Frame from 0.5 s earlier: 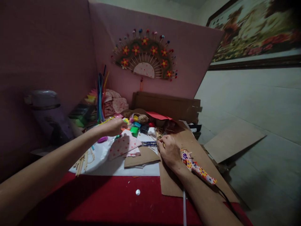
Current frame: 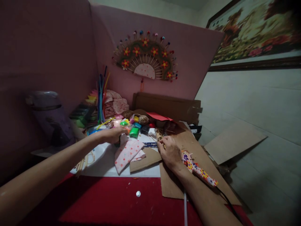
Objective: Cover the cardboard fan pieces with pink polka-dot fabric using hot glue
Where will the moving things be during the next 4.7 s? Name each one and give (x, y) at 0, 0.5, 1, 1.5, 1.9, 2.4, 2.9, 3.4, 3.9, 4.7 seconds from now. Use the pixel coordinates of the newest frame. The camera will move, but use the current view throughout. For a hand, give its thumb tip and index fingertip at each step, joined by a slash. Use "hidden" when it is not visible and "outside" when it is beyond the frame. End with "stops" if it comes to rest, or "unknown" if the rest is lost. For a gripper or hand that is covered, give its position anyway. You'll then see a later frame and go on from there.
polka-dot covered fan piece: (127, 154) (127, 154) (127, 154) (127, 154) (127, 154) (127, 154) (127, 154) (127, 154) (127, 154) (124, 159)
dark green clay packet: (118, 141) (117, 121) (117, 124) (116, 130) stops
white clay packet: (152, 132) (152, 132) (152, 132) (152, 132) (152, 132) (152, 132) (153, 132) (138, 112) (128, 115) (117, 119)
left hand: (116, 140)/(128, 136) (116, 122)/(120, 116) (118, 123)/(122, 121) (138, 132)/(141, 132) (139, 128)/(137, 130) (152, 132)/(151, 128) (151, 132)/(154, 131) (135, 114)/(138, 112) (127, 121)/(126, 120) (142, 156)/(140, 142)
right hand: (159, 142)/(158, 144) (159, 142)/(159, 144) (159, 142)/(158, 145) (159, 142)/(158, 145) (159, 142)/(158, 144) (158, 142)/(158, 145) (158, 142)/(158, 145) (159, 142)/(158, 145) (159, 142)/(158, 144) (145, 172)/(146, 150)

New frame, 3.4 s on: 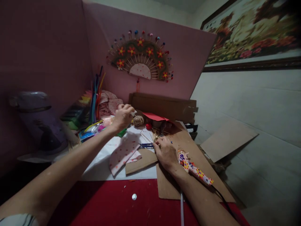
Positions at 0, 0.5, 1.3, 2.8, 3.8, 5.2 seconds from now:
polka-dot covered fan piece: (123, 156) (123, 156) (118, 164) (122, 140) (103, 138) (103, 138)
pink polka-dot fabric piece: (135, 156) (135, 156) (134, 156) (124, 142) (137, 140) (138, 147)
brown cardboard semicircle: (142, 161) (142, 161) (140, 165) (138, 164) (140, 159) (134, 165)
white clay packet: (134, 113) (123, 116) (112, 120) stops
left hand: (131, 116)/(134, 113) (123, 122)/(122, 121) (138, 158)/(136, 143) (132, 129)/(127, 130) (134, 133)/(135, 136) (139, 147)/(136, 142)
right hand: (155, 143)/(155, 146) (155, 143)/(155, 145) (142, 175)/(143, 152) (142, 166)/(143, 149) (148, 149)/(145, 149) (144, 156)/(144, 156)

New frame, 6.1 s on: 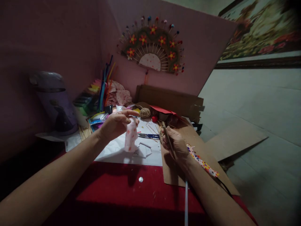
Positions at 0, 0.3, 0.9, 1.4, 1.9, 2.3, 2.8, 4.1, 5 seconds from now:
pink polka-dot fabric piece: (131, 136) (134, 146) (146, 147) (143, 139) (137, 121) (164, 145) (153, 136) (143, 146) (144, 138)
brown cardboard semicircle: (168, 141) (173, 144) (169, 155) (161, 144) (155, 144) (147, 143) (146, 144) hidden hidden
left hand: (130, 123)/(140, 116) (135, 130)/(149, 121) (145, 131)/(147, 126) (147, 136)/(149, 136) (137, 119)/(137, 117) (155, 132)/(151, 133) (145, 134)/(143, 129) (145, 133)/(140, 132) (143, 131)/(139, 130)
right hand: (166, 128)/(162, 133) (163, 133)/(151, 137) (157, 136)/(159, 141) (160, 130)/(160, 135) (165, 130)/(164, 130) (161, 134)/(164, 129) (173, 126)/(160, 133) (156, 138)/(157, 131) (168, 125)/(160, 131)

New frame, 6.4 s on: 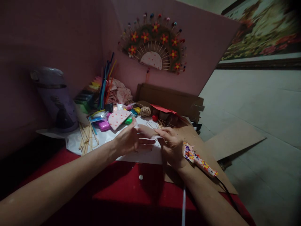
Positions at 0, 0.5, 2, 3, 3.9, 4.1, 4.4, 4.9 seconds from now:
pink polka-dot fabric piece: (146, 131) (145, 145) (144, 149) (140, 148) (155, 136) (153, 135) (151, 129) (152, 128)
brown cardboard semicircle: (153, 133) (148, 126) (142, 130) (146, 133) (143, 132) (142, 131) (141, 130) (141, 128)
left hand: (141, 117)/(150, 131) (147, 129)/(149, 119) (145, 126)/(149, 118) (142, 117)/(153, 116) (143, 121)/(146, 110) (141, 121)/(143, 111) (140, 121)/(142, 113) (143, 124)/(146, 114)
right hand: (159, 136)/(154, 132) (166, 129)/(160, 125) (151, 138)/(151, 136) (154, 132)/(156, 136) (168, 128)/(152, 137) (168, 128)/(152, 144) (150, 139)/(153, 143) (149, 140)/(151, 143)

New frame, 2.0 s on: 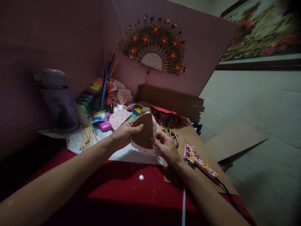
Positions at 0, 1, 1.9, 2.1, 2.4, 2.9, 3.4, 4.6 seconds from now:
pink polka-dot fabric piece: (145, 149) (140, 148) (155, 136) (153, 135) (151, 130) (153, 128) (152, 128) (149, 125)
brown cardboard semicircle: (143, 131) (147, 133) (144, 132) (142, 131) (142, 131) (142, 129) (142, 129) (139, 123)
left hand: (145, 126)/(149, 119) (142, 117)/(154, 117) (143, 122)/(147, 111) (141, 121)/(143, 112) (141, 121)/(143, 114) (143, 124)/(147, 114) (143, 130)/(148, 118) (139, 120)/(143, 115)
right hand: (152, 138)/(152, 136) (155, 132)/(156, 136) (168, 128)/(152, 138) (168, 128)/(153, 144) (150, 139)/(153, 143) stops

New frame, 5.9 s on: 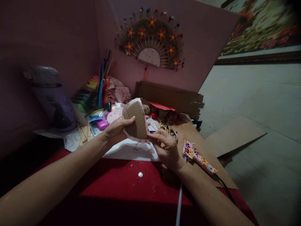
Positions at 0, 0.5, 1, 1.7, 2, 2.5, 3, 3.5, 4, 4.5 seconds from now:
pink polka-dot fabric piece: (146, 122) (151, 128) (151, 125) (152, 125) (153, 125) (153, 126) (151, 126) (150, 124) stops
brown cardboard semicircle: (136, 121) (140, 124) (140, 126) (141, 127) (141, 126) (141, 124) (139, 122) stops
left hand: (137, 118)/(144, 113) (139, 121)/(143, 115) (140, 123)/(145, 112) (140, 126)/(144, 108) (139, 125)/(143, 107) (138, 124)/(146, 116) (137, 120)/(142, 111) (138, 121)/(142, 117) (138, 123)/(144, 117) (138, 119)/(143, 115)
right hand: (151, 140)/(145, 136) (158, 131)/(157, 133) (151, 137)/(151, 137) (151, 136)/(154, 142) (151, 136)/(155, 142) (165, 127)/(151, 136) (156, 130)/(154, 141) (149, 138)/(150, 138) (148, 140)/(151, 140) (147, 141)/(150, 138)

